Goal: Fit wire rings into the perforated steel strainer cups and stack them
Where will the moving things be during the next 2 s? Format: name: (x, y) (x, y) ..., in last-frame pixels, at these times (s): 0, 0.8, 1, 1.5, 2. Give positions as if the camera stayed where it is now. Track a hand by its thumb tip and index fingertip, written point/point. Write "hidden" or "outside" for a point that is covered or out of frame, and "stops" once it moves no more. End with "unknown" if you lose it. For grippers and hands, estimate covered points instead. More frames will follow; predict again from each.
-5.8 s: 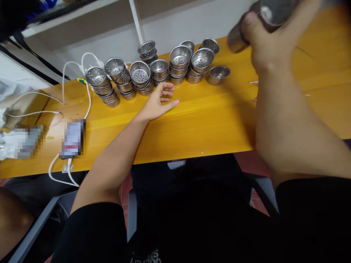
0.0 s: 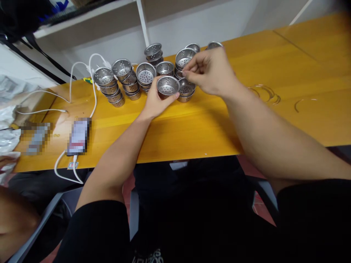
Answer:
thin curved wire ring: (182, 75) (177, 82) (175, 83) (174, 89) (172, 89)
left hand: (175, 98)/(166, 78) (181, 108)/(173, 80) (179, 104)/(172, 82) (179, 102)/(173, 81) (178, 102)/(172, 79)
right hand: (181, 79)/(182, 76) (166, 84)/(177, 83) (167, 84)/(176, 83) (167, 93)/(179, 86) (165, 94)/(177, 86)

